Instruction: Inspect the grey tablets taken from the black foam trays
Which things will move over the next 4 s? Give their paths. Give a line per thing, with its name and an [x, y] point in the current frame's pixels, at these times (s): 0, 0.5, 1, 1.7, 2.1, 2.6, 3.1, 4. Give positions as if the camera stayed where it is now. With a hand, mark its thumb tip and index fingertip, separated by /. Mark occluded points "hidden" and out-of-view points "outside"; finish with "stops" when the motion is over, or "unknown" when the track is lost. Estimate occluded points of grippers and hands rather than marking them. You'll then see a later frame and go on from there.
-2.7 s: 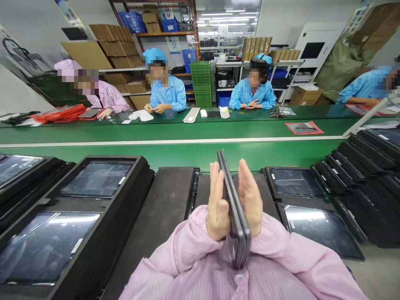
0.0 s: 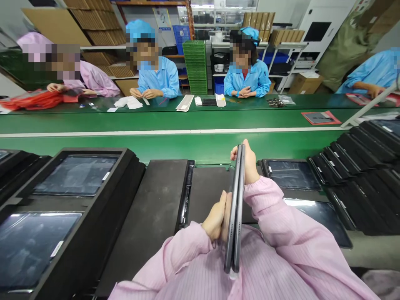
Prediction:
grey tablet: [239, 208] [233, 187] [227, 164] [225, 177] [229, 182] [218, 195] [256, 185] [266, 187]
grey tablet: [232, 208] [228, 190] [224, 171] hidden hidden [214, 200] [189, 189] [232, 178]
right hand: [246, 136]/[234, 153] [242, 162]/[232, 159] [247, 161]/[252, 160] unknown

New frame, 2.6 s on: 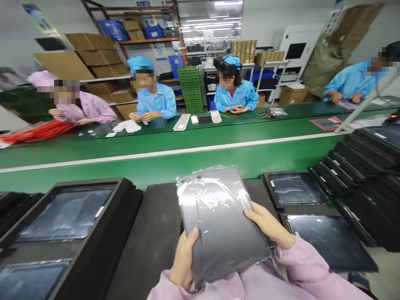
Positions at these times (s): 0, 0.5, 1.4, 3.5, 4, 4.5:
grey tablet: [222, 225] [262, 204] [273, 213] [254, 210] [277, 223] [344, 248]
grey tablet: [219, 232] [191, 219] [236, 204] [215, 215] [224, 199] [309, 183]
black foam tray: [258, 196] [258, 196] [258, 196] [235, 214] [250, 210] [324, 211]
left hand: [201, 229]/[199, 226] [185, 237]/[181, 229] [219, 239]/[219, 222] [205, 214]/[194, 214] [217, 188]/[209, 186] [301, 176]/[295, 165]
right hand: [245, 209]/[239, 209] [251, 210]/[249, 200] [180, 296]/outside [259, 202]/[270, 199] [290, 220]/[295, 214] [347, 257]/[354, 268]

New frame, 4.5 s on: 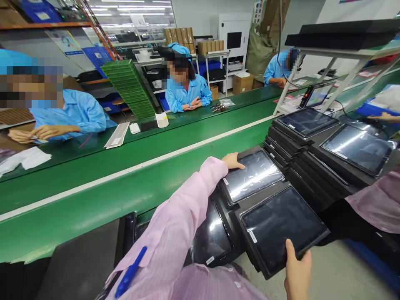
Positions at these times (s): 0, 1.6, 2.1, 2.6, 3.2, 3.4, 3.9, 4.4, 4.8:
grey tablet: [283, 229] hidden hidden [254, 223] stops
black foam tray: [266, 198] [254, 190] [246, 184] [257, 193] stops
clear plastic screen film: hidden [152, 253] [152, 253] [152, 253] [152, 253] [152, 253] [145, 275] outside outside
left hand: [242, 171]/[238, 160] [213, 160]/[223, 169] [216, 163]/[225, 167] [141, 268]/[145, 257] [160, 274]/[150, 264] [159, 281]/[151, 271] [159, 285]/[145, 275] outside [146, 298]/[157, 299]

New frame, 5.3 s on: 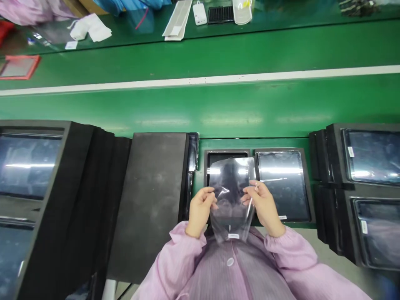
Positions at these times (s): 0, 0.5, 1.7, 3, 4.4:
clear plastic screen film: [232, 200] [228, 188] stops
left hand: [214, 193]/[214, 189] [208, 179]/[205, 170] [216, 192]/[213, 177] [268, 213]/[266, 216] [261, 216]/[266, 219]
right hand: [247, 187]/[248, 183] [246, 181]/[239, 171] [242, 199]/[243, 181] [298, 205]/[300, 190] [292, 182]/[297, 174]

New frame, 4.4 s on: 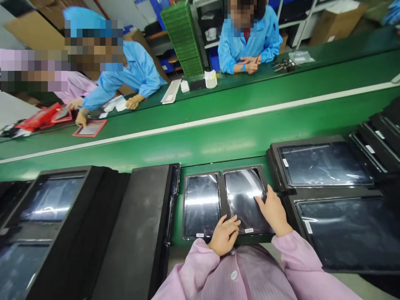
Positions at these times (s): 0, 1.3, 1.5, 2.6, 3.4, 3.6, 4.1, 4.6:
grey tablet: [202, 205] [204, 194] [199, 204] [194, 203] [207, 212] [209, 218] [200, 217] [199, 219]
grey tablet: [248, 200] [205, 189] [201, 198] [193, 197] [218, 211] [214, 217] [206, 217] [205, 219]
left hand: [235, 233]/[240, 235] [190, 202]/[187, 197] [187, 197]/[184, 192] [171, 213]/[179, 202] [191, 176]/[200, 183] [202, 180]/[202, 172] [197, 181]/[198, 173] [197, 181]/[198, 173]

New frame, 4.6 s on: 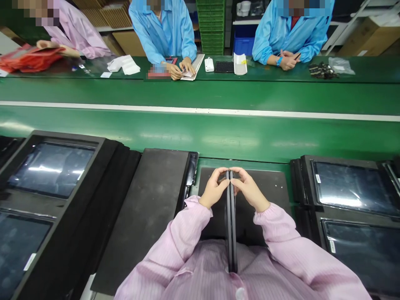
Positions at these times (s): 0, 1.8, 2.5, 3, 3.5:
grey tablet: [229, 221] [231, 207] [240, 254] [235, 214] [270, 271]
grey tablet: [234, 221] [235, 207] [247, 254] [242, 214] [283, 273]
right hand: [230, 180]/[228, 171] [241, 206]/[238, 185] [242, 184]/[233, 169] [245, 204]/[240, 182] [284, 184]/[260, 145]

